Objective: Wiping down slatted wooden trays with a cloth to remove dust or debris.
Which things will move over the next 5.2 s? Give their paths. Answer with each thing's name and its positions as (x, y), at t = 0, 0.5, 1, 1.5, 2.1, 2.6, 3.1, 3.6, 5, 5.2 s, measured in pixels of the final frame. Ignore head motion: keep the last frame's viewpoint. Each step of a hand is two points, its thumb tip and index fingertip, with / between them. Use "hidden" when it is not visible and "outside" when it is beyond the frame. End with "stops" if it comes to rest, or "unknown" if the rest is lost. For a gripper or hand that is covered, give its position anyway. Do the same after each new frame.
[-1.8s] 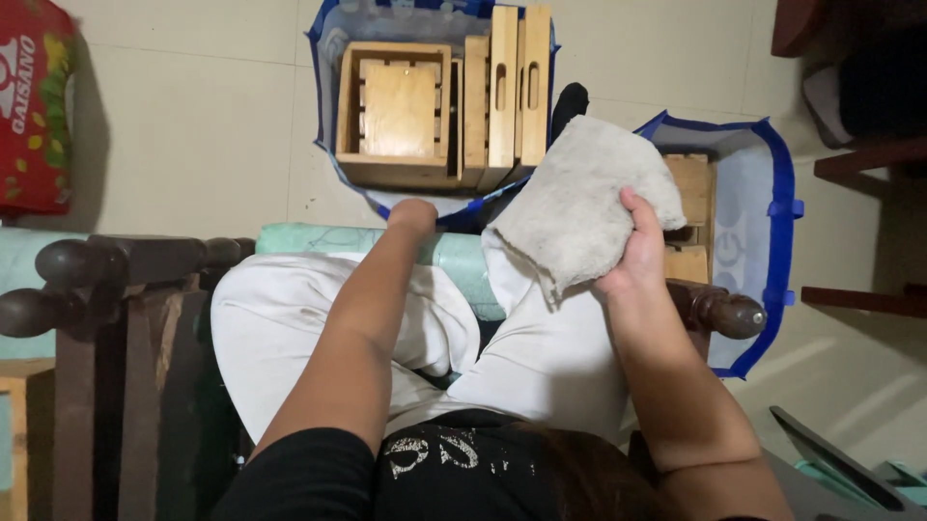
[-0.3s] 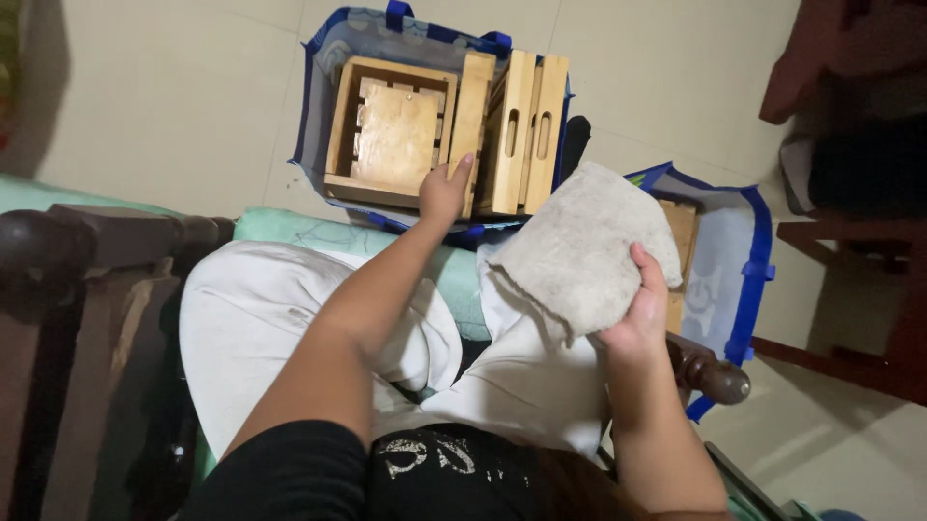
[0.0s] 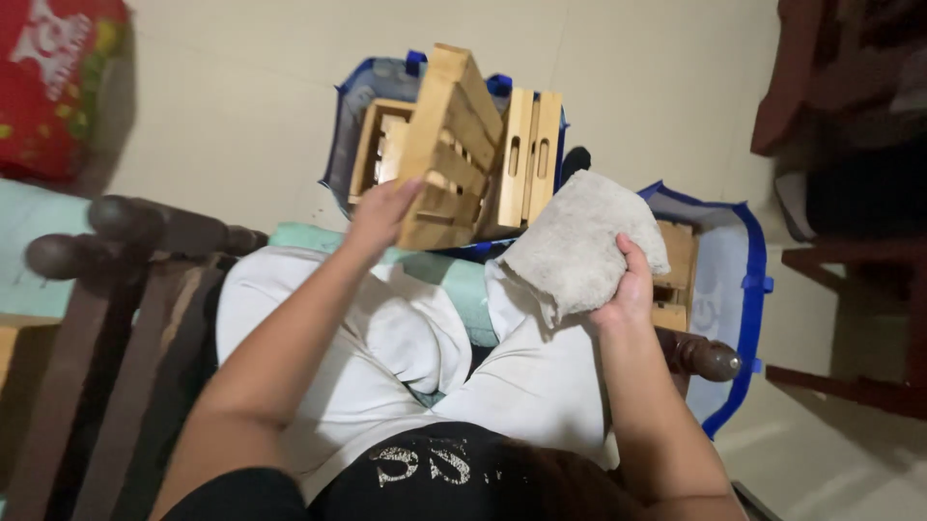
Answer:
slatted wooden tray: (449, 149) (352, 365) (400, 388) (454, 342) (511, 337) (505, 348) (505, 349) (501, 340) (480, 337) (473, 334)
off-white cleaning cloth: (582, 246) (619, 214) (633, 316) (707, 227) (914, 326) (526, 295) (436, 332) (595, 262) (606, 282) (603, 269)
left hand: (414, 184)/(422, 193) (216, 372)/(282, 321) (205, 368)/(255, 303) (298, 294)/(339, 283) (392, 244)/(436, 249) (388, 247)/(434, 248) (411, 262)/(444, 262) (396, 248)/(439, 255) (392, 250)/(436, 257) (388, 251)/(434, 254)
right hand: (620, 238)/(597, 222) (621, 230)/(630, 215) (596, 260)/(564, 252) (680, 251)/(679, 233) outside (473, 364)/(473, 329) (436, 384)/(420, 350) (621, 268)/(652, 228) (564, 317)/(582, 261) (587, 301)/(595, 251)

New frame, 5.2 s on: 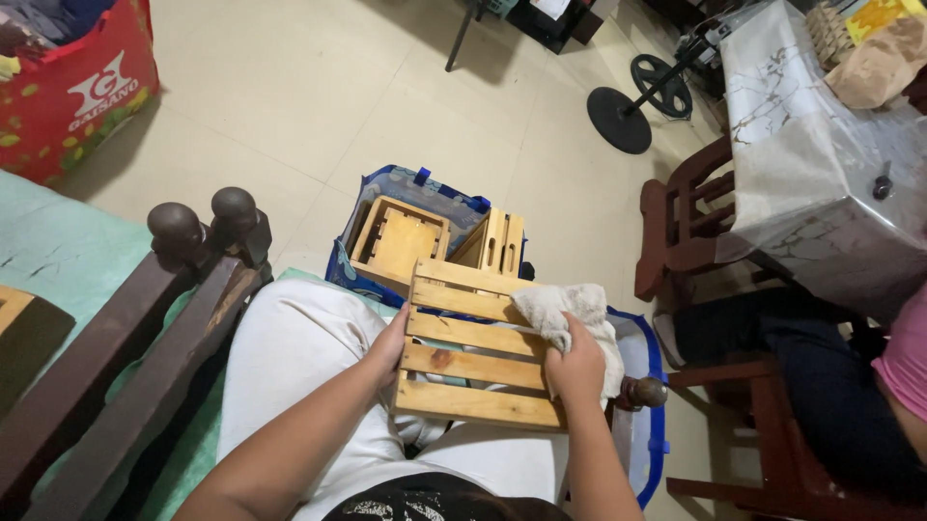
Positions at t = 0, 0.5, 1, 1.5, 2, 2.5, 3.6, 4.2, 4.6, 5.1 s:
slatted wooden tray: (490, 344) (498, 354) (500, 354) (502, 351) (509, 354) (501, 352) (485, 326) (504, 376) (500, 370) (479, 327)
off-white cleaning cloth: (569, 324) (423, 336) (570, 308) (726, 304) (459, 332) (636, 304) (690, 355) (752, 430) (564, 337) (575, 336)
left hand: (409, 302)/(437, 315) (435, 328)/(454, 312) (414, 305)/(444, 316) (414, 301)/(443, 313) (421, 300)/(449, 311) (415, 299)/(444, 309) (386, 279)/(427, 297) (455, 436)/(433, 400) (460, 423)/(438, 386) (428, 306)/(437, 299)
right hand: (558, 348)/(564, 312) (426, 388)/(406, 348) (596, 326)/(600, 298) (735, 333)/(758, 315) (465, 389)/(444, 361) (648, 318)/(649, 303) (720, 376)/(710, 340) (775, 461)/(768, 423) (584, 368)/(585, 339) (561, 355)/(564, 328)

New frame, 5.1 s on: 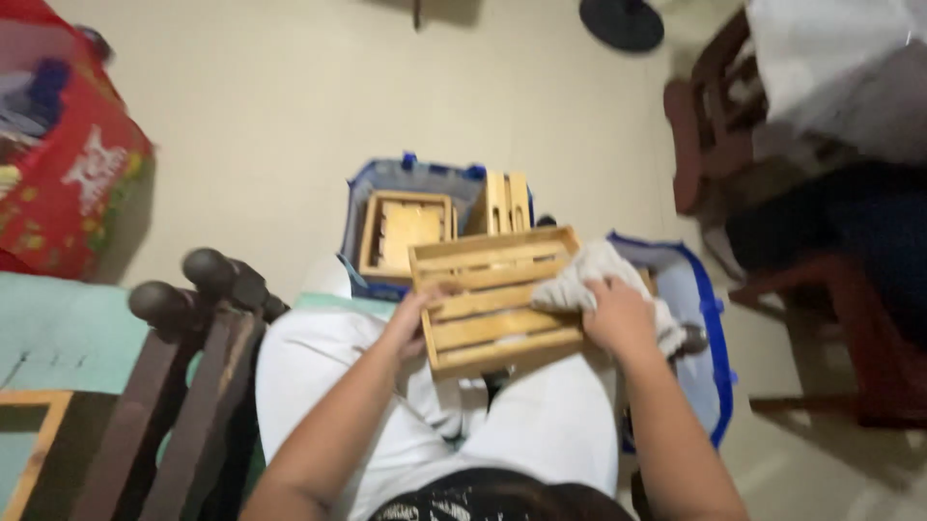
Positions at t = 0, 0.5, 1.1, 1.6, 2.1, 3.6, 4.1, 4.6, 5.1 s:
slatted wooden tray: (500, 301) (552, 340) (543, 352) stops
off-white cleaning cloth: (601, 287) (514, 305) (497, 303) (510, 299) (513, 299) stops
left hand: (441, 295)/(450, 283) (460, 330)/(463, 287) (452, 298)/(460, 303) (454, 300)/(464, 303) (437, 290)/(447, 288) (444, 294)/(460, 312) (444, 294)/(459, 310) (445, 294)/(455, 302) (445, 295)/(455, 299)
right hand: (591, 310)/(587, 281) (513, 358)/(487, 324) (514, 326)/(507, 292) (526, 318)/(522, 286) (530, 314)/(526, 285) (539, 313)/(533, 284) stops

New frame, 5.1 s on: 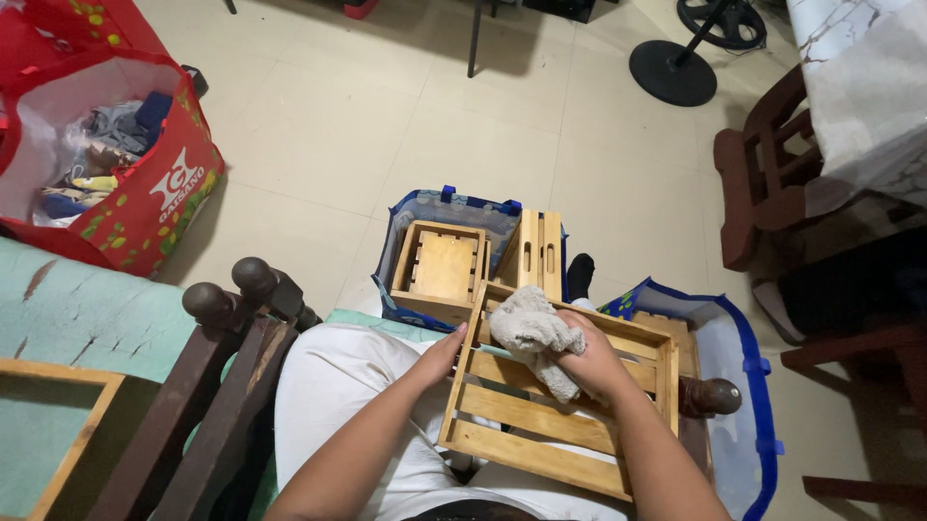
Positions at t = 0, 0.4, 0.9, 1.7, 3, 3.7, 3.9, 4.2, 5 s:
slatted wooden tray: (562, 391) (561, 390) (558, 388) (498, 375) stops
off-white cleaning cloth: (533, 331) (534, 330) (509, 334) (462, 324) stops
left hand: (463, 324)/(473, 330) (462, 324)/(474, 336) (470, 330)/(489, 338) (421, 306)/(441, 311) stops
right hand: (550, 351)/(547, 320) (550, 351)/(548, 319) (523, 372)/(512, 324) (474, 349)/(468, 313) stops

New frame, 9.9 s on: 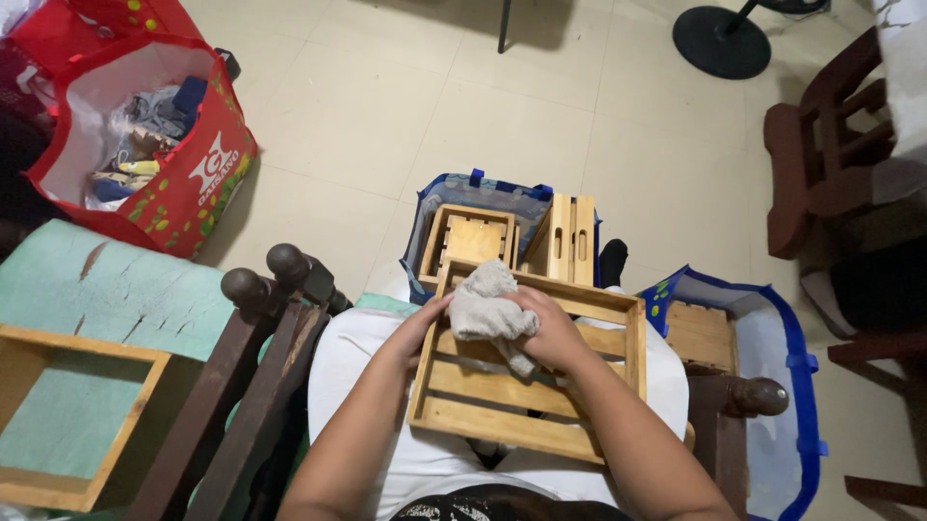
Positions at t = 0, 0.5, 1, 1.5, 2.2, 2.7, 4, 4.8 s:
slatted wooden tray: (529, 362) (523, 379) (520, 369) (503, 375) (445, 357) stops
off-white cleaning cloth: (490, 308) (480, 331) (480, 317) (458, 328) (427, 309) (440, 312) (511, 330) (483, 356)
left hand: (448, 295)/(464, 296) (433, 330)/(447, 324) (429, 327)/(449, 322) (422, 331)/(432, 318) (396, 310)/(397, 294) (406, 322)/(400, 287) (407, 310)/(402, 285) (410, 311)/(403, 289)
right hand: (504, 333)/(499, 299) (494, 351)/(483, 315) (493, 335)/(486, 300) (485, 352)/(464, 318) (435, 333)/(435, 299) (447, 342)/(445, 302) (516, 350)/(512, 321) (498, 360)/(488, 323)

